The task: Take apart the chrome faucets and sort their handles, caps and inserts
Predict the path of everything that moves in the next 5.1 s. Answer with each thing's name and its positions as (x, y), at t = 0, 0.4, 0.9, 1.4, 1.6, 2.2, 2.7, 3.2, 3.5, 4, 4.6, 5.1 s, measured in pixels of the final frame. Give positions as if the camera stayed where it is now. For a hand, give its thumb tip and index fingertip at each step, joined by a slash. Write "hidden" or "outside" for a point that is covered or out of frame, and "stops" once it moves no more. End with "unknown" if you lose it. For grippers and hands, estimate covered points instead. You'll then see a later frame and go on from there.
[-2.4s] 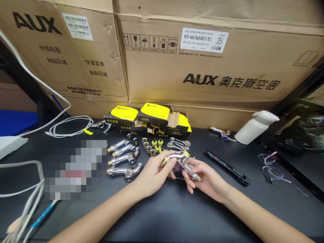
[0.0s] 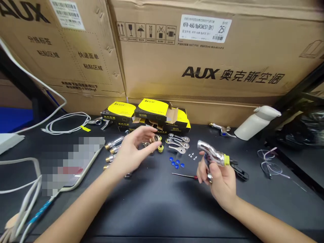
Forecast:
chrome faucet body: (211, 155) (207, 149) (207, 137) (192, 146) (182, 160) (173, 163) (179, 170) (180, 172) (181, 179) (182, 184) (185, 178) (144, 147)
metal ring nut: (156, 138) (139, 148) (141, 149) stops
yellow valve insert: (227, 160) (220, 152) (214, 132) (199, 140) (188, 153) (182, 159) (189, 173) (190, 174) (194, 184) (198, 186) (173, 159) (154, 139)
left hand: (161, 145)/(158, 137) (144, 152)/(142, 149) (142, 151)/(142, 149) (156, 146)/(150, 141) (175, 161)/(174, 149) (180, 166)/(179, 161) (188, 182)/(188, 176) (187, 181)/(188, 176) (188, 197)/(194, 182) (191, 201)/(197, 182) (195, 192)/(195, 184) (151, 140)/(153, 144)
right hand: (208, 165)/(199, 155) (206, 156)/(203, 166) (208, 136)/(204, 140) (198, 147)/(191, 145) (188, 164)/(183, 159) (183, 176)/(183, 166) (189, 165)/(192, 184) (189, 168)/(195, 186) (189, 194)/(208, 197) (195, 190)/(207, 197) (197, 169)/(196, 193) (191, 148)/(190, 155)

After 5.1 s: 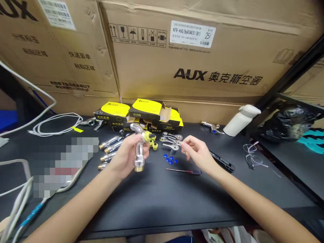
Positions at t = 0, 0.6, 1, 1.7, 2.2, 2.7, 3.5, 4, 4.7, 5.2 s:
chrome faucet body: (139, 144) (140, 139) (154, 148) (161, 150) (164, 158) (165, 155) (159, 156) (160, 157) (160, 154) (165, 152)
yellow valve insert: (148, 136) (149, 135) (165, 146) hidden hidden hidden hidden hidden (171, 151) (175, 154)
chrome lever handle: (172, 146) (170, 150) (177, 143) (175, 152) (178, 157) (180, 162) (174, 153) (175, 151) (191, 156) (184, 159)
left hand: (145, 137)/(148, 140) (145, 134)/(147, 138) (162, 150)/(160, 151) (168, 161)/(168, 152) (170, 164)/(173, 154) (172, 163)/(173, 159) (169, 153)/(167, 156) (168, 152)/(168, 156) (167, 150)/(167, 153) (171, 159)/(171, 152)
right hand: (183, 144)/(182, 151) (174, 155)/(175, 154) (181, 148)/(179, 138) (179, 160)/(179, 150) (187, 141)/(174, 161) (179, 159)/(172, 153) (181, 149)/(175, 143) (180, 153)/(178, 137) (185, 147)/(188, 152) (176, 155)/(174, 158)

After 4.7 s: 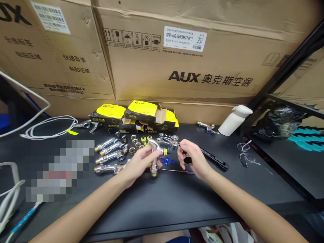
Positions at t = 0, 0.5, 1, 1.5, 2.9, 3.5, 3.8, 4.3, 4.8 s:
chrome faucet body: (155, 155) (159, 153) (160, 155) (124, 135) (119, 134) (124, 133) (138, 139) (143, 176) (138, 169)
yellow valve insert: (166, 152) (169, 155) (168, 159) (162, 148) (151, 148) stops
chrome lever handle: (185, 156) (178, 160) (178, 158) (172, 149) (170, 148) (167, 150) (173, 152) (172, 150) (172, 150)
left hand: (162, 151)/(162, 154) (165, 160)/(166, 153) (167, 162)/(167, 156) (126, 126)/(130, 127) (117, 125)/(128, 122) (123, 125)/(131, 121) (141, 145)/(142, 146) (141, 186)/(143, 181) (134, 175)/(139, 166)
right hand: (179, 147)/(182, 152) (170, 156)/(169, 158) (169, 158)/(166, 157) (167, 151)/(162, 147) (179, 145)/(178, 143) (168, 151)/(168, 154) (172, 155)/(169, 154) (198, 131)/(197, 129) (203, 131)/(208, 129)

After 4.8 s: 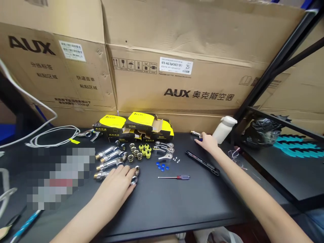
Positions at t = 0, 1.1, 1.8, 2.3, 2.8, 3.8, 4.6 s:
chrome faucet body: (136, 175) (128, 175) stops
chrome faucet with lever handle: (198, 136) (155, 148) (153, 158) (156, 164) (159, 166) stops
black utility knife: (202, 163) hidden (198, 155) (183, 175) (182, 181) (181, 176) (181, 177)
blue faucet cap: hidden hidden (164, 159) (168, 168) (172, 172) (175, 171) hidden
left hand: (132, 181)/(136, 172) (160, 148)/(161, 150) (158, 160)/(160, 165) (163, 165)/(163, 170) (167, 170)/(166, 172) (170, 172)/(169, 172) (170, 172)/(169, 171)
right hand: (196, 139)/(201, 138) (174, 143)/(168, 144) (190, 146)/(192, 146) (180, 165)/(174, 159) (177, 174)/(178, 171) (182, 176)/(179, 172) (181, 177)/(179, 174)

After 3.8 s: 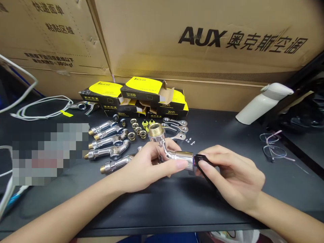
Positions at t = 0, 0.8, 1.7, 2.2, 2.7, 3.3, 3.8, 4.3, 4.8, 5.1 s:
chrome faucet with lever handle: (168, 154) (168, 153) (167, 150) (166, 151) (166, 147) (168, 147) (141, 125) stops
black utility knife: (209, 174) (208, 176) (214, 181) (215, 180) (220, 183) (221, 185) (215, 167) (234, 143) (233, 138) (233, 138)
blue faucet cap: (194, 163) hidden (192, 159) (191, 160) (192, 158) (191, 154) (181, 156) stops
left hand: (187, 164)/(182, 161) (187, 164)/(182, 159) (185, 160)/(183, 161) (182, 161)/(181, 162) (183, 158)/(182, 160) (185, 154)/(182, 157) (154, 118)/(156, 124) stops
right hand: (203, 169)/(202, 164) (202, 170)/(202, 167) (201, 163)/(203, 164) (199, 164)/(201, 164) (200, 159)/(205, 158) (194, 153)/(193, 158) (184, 150)/(185, 152) (212, 123)/(211, 125) (192, 148)/(189, 146) (185, 158)/(180, 157)

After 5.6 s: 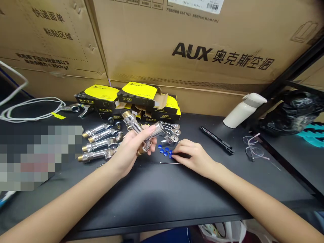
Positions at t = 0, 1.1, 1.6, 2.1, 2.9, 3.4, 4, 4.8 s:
chrome faucet with lever handle: (143, 132) (153, 144) (154, 146) (152, 145) (154, 148) (160, 146) (165, 142) (173, 155)
small red and blue screwdriver: (174, 163) (219, 158) (220, 160) (222, 163) (201, 170) (209, 163) (185, 168) hidden
left hand: (156, 128)/(157, 136) (159, 139)/(158, 154) (162, 141)/(159, 156) (162, 144)/(162, 151) (164, 142)/(161, 156) (168, 139)/(169, 157) (172, 154)/(177, 142) (171, 159)/(180, 149)
right hand: (175, 157)/(173, 157) (217, 163)/(210, 160) unknown

